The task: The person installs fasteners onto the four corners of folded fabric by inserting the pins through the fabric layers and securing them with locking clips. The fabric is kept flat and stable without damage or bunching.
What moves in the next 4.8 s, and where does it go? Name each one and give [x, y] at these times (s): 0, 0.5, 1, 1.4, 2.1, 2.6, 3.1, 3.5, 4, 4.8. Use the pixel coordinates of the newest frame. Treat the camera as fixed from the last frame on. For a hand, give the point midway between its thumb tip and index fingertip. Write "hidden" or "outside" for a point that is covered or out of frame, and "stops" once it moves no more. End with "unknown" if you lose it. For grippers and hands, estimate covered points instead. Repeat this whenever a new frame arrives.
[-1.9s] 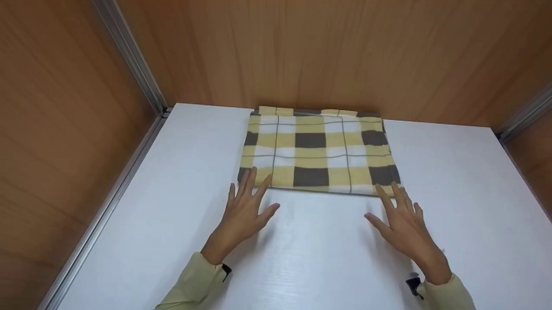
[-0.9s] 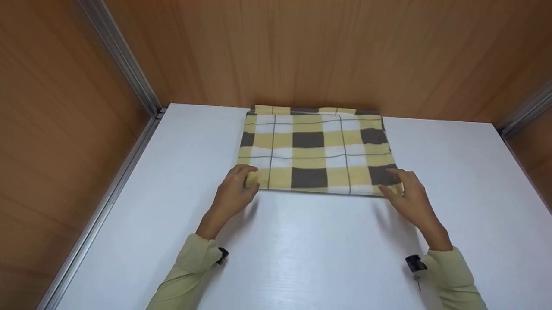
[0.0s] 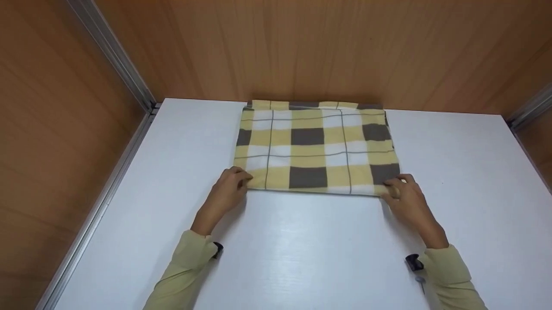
folded yellow plaid fabric: [316, 149] [316, 148] [317, 145] [317, 143] [319, 141] [320, 140] [320, 140] [320, 140] [320, 141] [327, 129]
left hand: [245, 183] [246, 184] [246, 186] [247, 185] [249, 183] [248, 170] [291, 140] [319, 134] [338, 138] [358, 127]
right hand: [381, 189] [380, 189] [380, 189] [379, 189] [383, 186] [390, 166] [391, 126] [385, 124] [381, 124] [368, 122]

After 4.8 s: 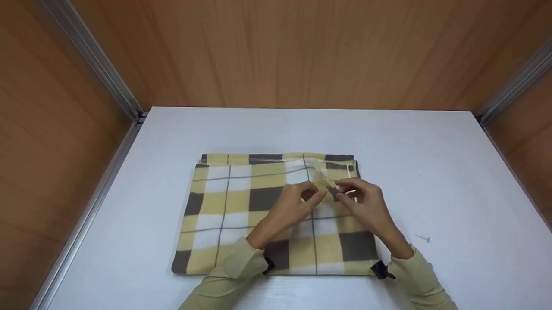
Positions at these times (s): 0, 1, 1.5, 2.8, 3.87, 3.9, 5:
blue-headed pin: hidden hidden hidden [329, 206] [306, 203] [306, 203] hidden
left hand: [321, 196] [292, 213] [283, 220] [290, 197] [285, 200] [285, 200] [291, 207]
right hand: [332, 189] [376, 221] [398, 242] [326, 210] [304, 206] [303, 206] [293, 211]

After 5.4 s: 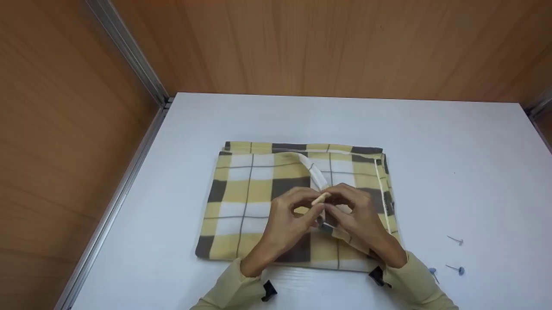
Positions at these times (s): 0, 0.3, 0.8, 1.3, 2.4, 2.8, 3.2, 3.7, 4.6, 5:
left hand: [320, 200] [306, 196] [313, 197] [313, 198] [320, 203] [320, 201] [320, 201] [322, 204] [324, 220] [319, 308]
right hand: [318, 200] [325, 197] [323, 200] [322, 199] [330, 202] [328, 203] [330, 206] [330, 203] [335, 198] [339, 198]

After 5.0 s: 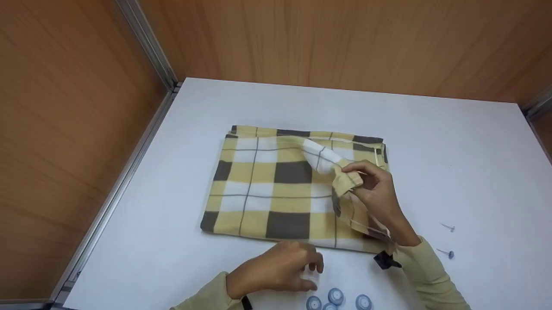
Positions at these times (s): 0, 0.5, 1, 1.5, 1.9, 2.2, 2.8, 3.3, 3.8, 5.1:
round blue locking clip: [313, 303] [315, 299] [315, 268] [310, 198] [317, 173] [320, 167] [320, 167] [324, 172] [319, 176] hidden
left hand: [316, 279] [317, 302] [311, 270] [308, 200] [318, 175] [320, 169] [320, 169] [323, 172] [320, 175] [275, 217]
right hand: [340, 178] [339, 177] [339, 177] [345, 167] [345, 170] [345, 172] [335, 169] [333, 173] [325, 172] [363, 180]

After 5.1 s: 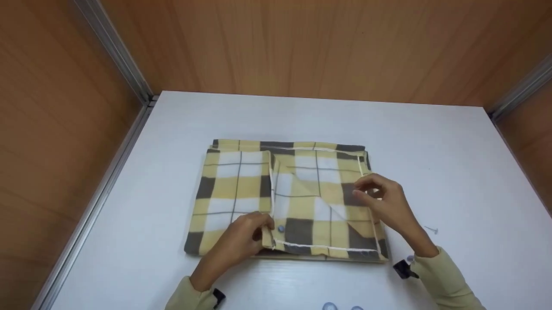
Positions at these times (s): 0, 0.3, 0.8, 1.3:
left hand: [263, 234] [253, 221] [300, 187] [328, 160]
right hand: [350, 190] [377, 196] [408, 208] [381, 178]

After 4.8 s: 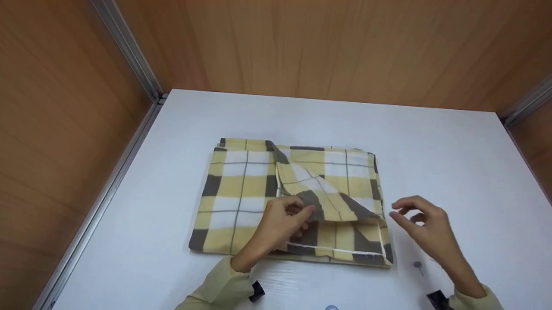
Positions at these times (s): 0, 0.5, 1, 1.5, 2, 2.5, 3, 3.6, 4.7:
pale-headed pin: [441, 236] [441, 236] [433, 226] [345, 200] [321, 200] [316, 197] hidden hidden hidden
left hand: [309, 212] [303, 200] [306, 198] [307, 200] [306, 198] [304, 196] [303, 203] [298, 201] [299, 194]
right hand: [388, 210] [433, 235] [428, 226] [345, 203] [320, 203] [314, 210] [318, 203] stops

